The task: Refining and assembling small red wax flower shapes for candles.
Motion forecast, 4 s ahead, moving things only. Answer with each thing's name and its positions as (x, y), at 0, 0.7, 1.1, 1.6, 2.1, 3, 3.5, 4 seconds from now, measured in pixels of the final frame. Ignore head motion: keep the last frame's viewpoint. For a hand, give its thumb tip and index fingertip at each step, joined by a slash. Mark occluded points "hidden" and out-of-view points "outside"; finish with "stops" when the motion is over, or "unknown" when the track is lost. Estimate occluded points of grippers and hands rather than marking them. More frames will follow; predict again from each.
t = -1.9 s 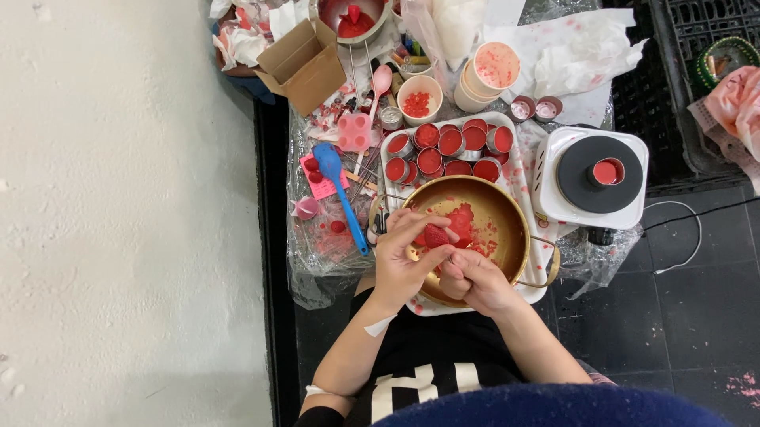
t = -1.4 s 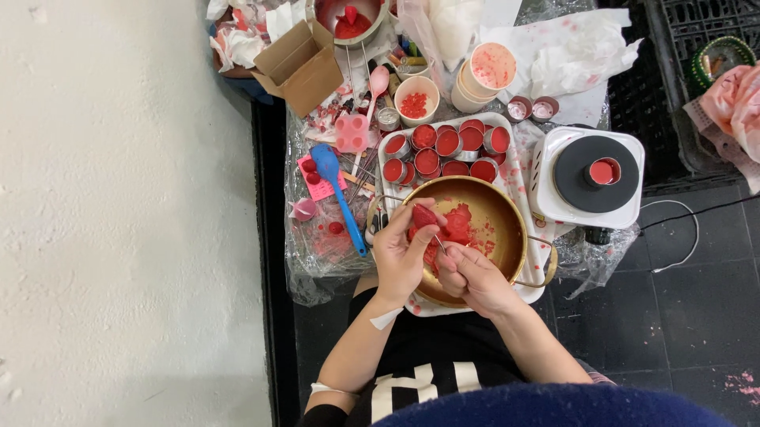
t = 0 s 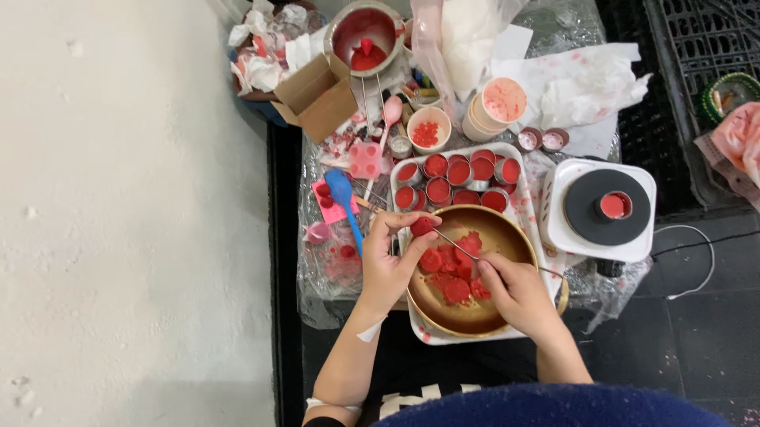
thin metal sculpting tool: (477, 260) (475, 254) (473, 254) (498, 241) (490, 249) (503, 266) (500, 281) (494, 274)
red wax flower bud: (422, 227) (338, 79) (345, 63) hidden hidden hidden hidden hidden
red wax flower bud: (327, 202) (327, 202) (327, 202) (327, 202) (314, 207) (423, 239) (430, 236) (434, 236)
left hand: (432, 233)/(415, 222) (347, 86)/(334, 68) (350, 61)/(337, 34) (315, 219)/(321, 207) (327, 210)/(314, 201) (410, 229)/(438, 231) (417, 226)/(441, 231) (429, 235)/(445, 230)
right hand: (482, 266)/(477, 273) (486, 261)/(482, 252) (477, 260)/(476, 253) (492, 246)/(488, 235) (492, 245)/(484, 243) (517, 269)/(527, 267) (493, 274)/(504, 273) (482, 263)/(487, 266)

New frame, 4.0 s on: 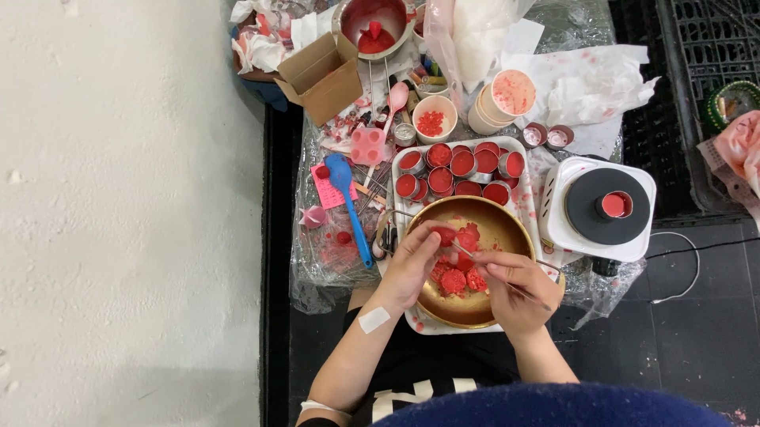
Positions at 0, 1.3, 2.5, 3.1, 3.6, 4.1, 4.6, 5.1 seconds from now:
thin metal sculpting tool: (499, 276) (458, 263) (459, 281) hidden hidden hidden (450, 260) (449, 264)
red wax flower bud: (443, 236) (424, 232) (441, 253) (445, 252) (461, 261) (468, 262) (442, 244) (437, 240)
left hand: (436, 234)/(452, 230) (418, 222)/(431, 232) (435, 256)/(456, 265) (443, 256)/(463, 245) (451, 261)/(474, 257) (460, 258)/(477, 257) (433, 239)/(440, 221) (452, 247)/(454, 235)
right hand: (487, 265)/(493, 268) (466, 269)/(459, 252) (469, 277)/(455, 284) (468, 267)/(452, 253) (473, 272)/(463, 280) (480, 274)/(479, 294) (458, 269)/(455, 287) (457, 267)/(454, 245)

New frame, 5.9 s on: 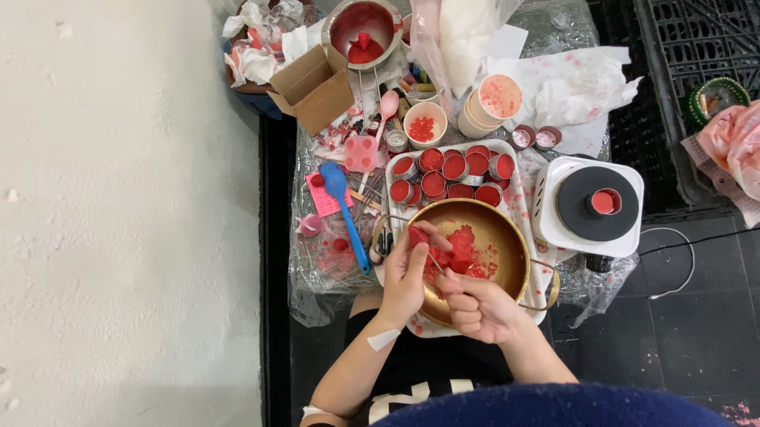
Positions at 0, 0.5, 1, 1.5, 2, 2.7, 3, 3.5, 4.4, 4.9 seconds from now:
thin metal sculpting tool: (442, 270) (480, 248) (483, 243) (476, 247) (463, 228) (411, 79) (392, 22) (420, 90) (490, 262) (495, 263)
red wax flower bud: (417, 237) (424, 237) (434, 241) (439, 250) (429, 241) (396, 87) (375, 56) hidden hidden hidden
red wax flower bud: (317, 180) (317, 180) (317, 180) (317, 180) (317, 180) (311, 182) (327, 182) (364, 207) (419, 229) (419, 231)
left hand: (425, 244)/(435, 231) (433, 242)/(433, 212) (445, 252)/(443, 210) (441, 264)/(439, 212) (425, 259)/(417, 211) (327, 196)/(323, 177) (353, 207)/(347, 178) (386, 230)/(373, 208) (425, 247)/(415, 230) (431, 251)/(414, 234)
right hand: (447, 275)/(449, 297) (482, 259)/(477, 269) (458, 261)/(475, 264) (451, 258)/(480, 265) (435, 252)/(439, 232) (392, 94)/(405, 83) (378, 54)/(396, 50) (449, 241)/(434, 192) (542, 278)/(515, 270) (537, 279)/(513, 271)

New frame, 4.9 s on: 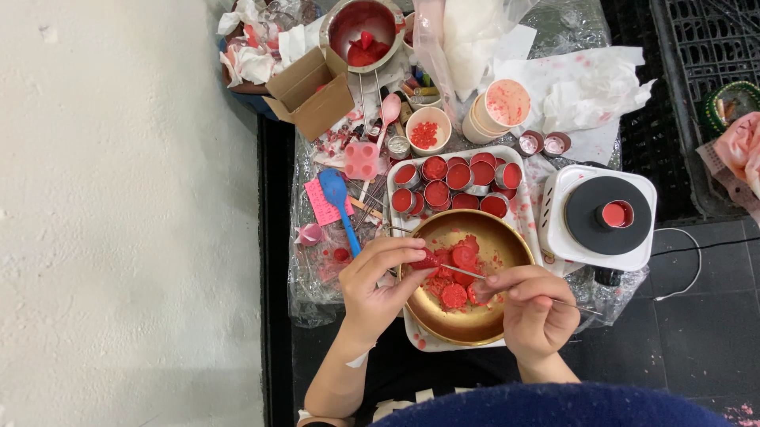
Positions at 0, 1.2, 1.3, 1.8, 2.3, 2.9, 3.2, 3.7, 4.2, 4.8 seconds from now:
thin metal sculpting tool: (499, 281) (505, 280) (505, 280) (509, 271) (517, 260) (504, 257) (503, 256) (494, 252) (478, 255) (482, 251)
red wax flower bud: (423, 259) (429, 262) (430, 262) (431, 261) (406, 247) (414, 247) (414, 243) (421, 244) (434, 247) (439, 249)
left hand: (433, 268)/(417, 252) (437, 272)/(422, 262) (437, 272)/(422, 263) (434, 271)/(424, 256) (409, 259)/(395, 243) (422, 262)/(408, 245) (422, 258)/(408, 239) (429, 257)/(414, 241) (435, 254)/(425, 253) (444, 257)/(430, 254)
right hand: (542, 299)/(517, 289) (532, 290)/(506, 287) (531, 287)/(506, 285) (537, 275)/(513, 274) (537, 260)/(515, 260) (520, 255)/(501, 257) (520, 252)/(501, 254) (452, 264)/(457, 243) (451, 256)/(451, 252) (449, 257)/(446, 241)

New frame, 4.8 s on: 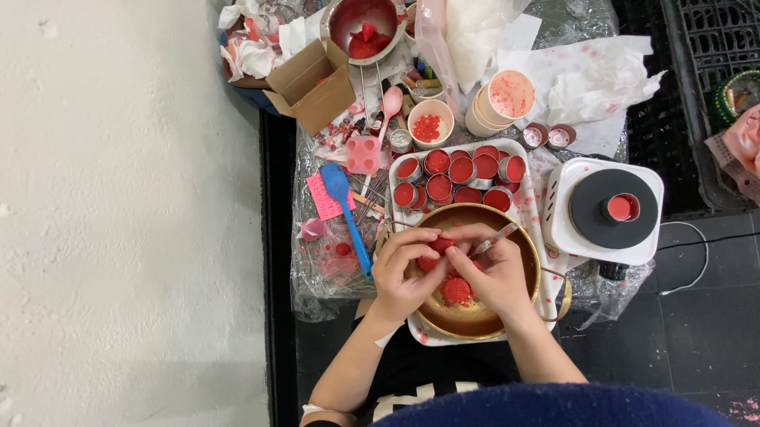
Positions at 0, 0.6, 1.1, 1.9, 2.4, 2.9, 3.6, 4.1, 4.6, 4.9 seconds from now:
thin metal sculpting tool: (484, 247) (486, 246) (494, 249) (526, 257) (524, 258) (523, 249) (535, 236) (480, 241) (507, 228) (484, 232)
left hand: (446, 253)/(431, 251) (445, 253)/(432, 254) (450, 258)/(434, 254) (444, 257)/(440, 237) (448, 256)/(445, 240) (450, 254)/(445, 242) (441, 251)/(437, 236) stops
right hand: (451, 253)/(448, 237) (451, 253)/(452, 249) (459, 256)/(455, 242) (537, 254)/(523, 248) (527, 253)/(515, 249) (522, 241)/(512, 236) (550, 224)/(521, 227) (445, 256)/(450, 235) (477, 233)/(476, 235) (461, 240)/(464, 236)

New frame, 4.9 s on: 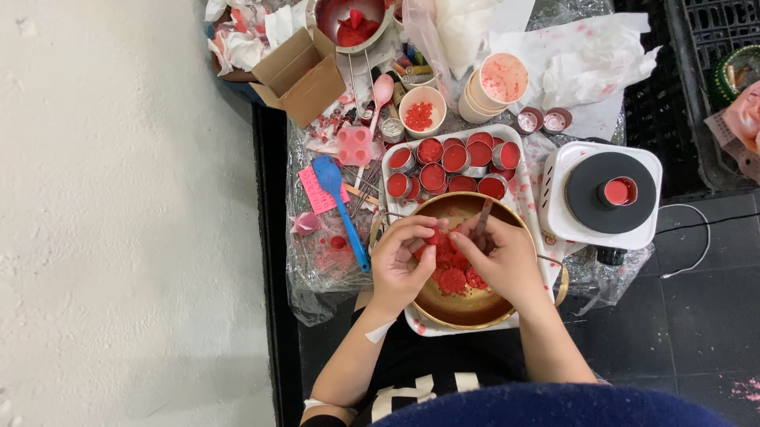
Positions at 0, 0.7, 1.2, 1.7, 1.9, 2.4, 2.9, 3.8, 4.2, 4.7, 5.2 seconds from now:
thin metal sculpting tool: (480, 228) (503, 219) (499, 246) (491, 262) (495, 250) (489, 231) (489, 237) (440, 244) (444, 265) (448, 260) (452, 258)
red wax flower bud: (433, 237) (418, 222) (422, 224) (427, 227) (429, 229) (425, 234) (426, 238) (401, 221) (419, 223) (426, 225) (431, 224)
left hand: (432, 247)/(430, 232) (398, 218)/(418, 210) (404, 222)/(422, 208) (410, 226)/(425, 213) (421, 235)/(424, 219) (428, 244)/(421, 226) (431, 251)/(422, 232) (388, 205)/(403, 215) (421, 219)/(427, 235) (435, 230)/(444, 240) (436, 227)/(447, 234)
right hand: (457, 236)/(460, 232) (488, 225)/(477, 213) (539, 264)/(507, 244) (506, 276)/(490, 259) (508, 255)/(486, 245) (504, 225)/(479, 228) (497, 233)/(475, 238) (449, 255)/(451, 250) (453, 264)/(463, 286) (457, 263)/(458, 285) (459, 261)/(457, 281)

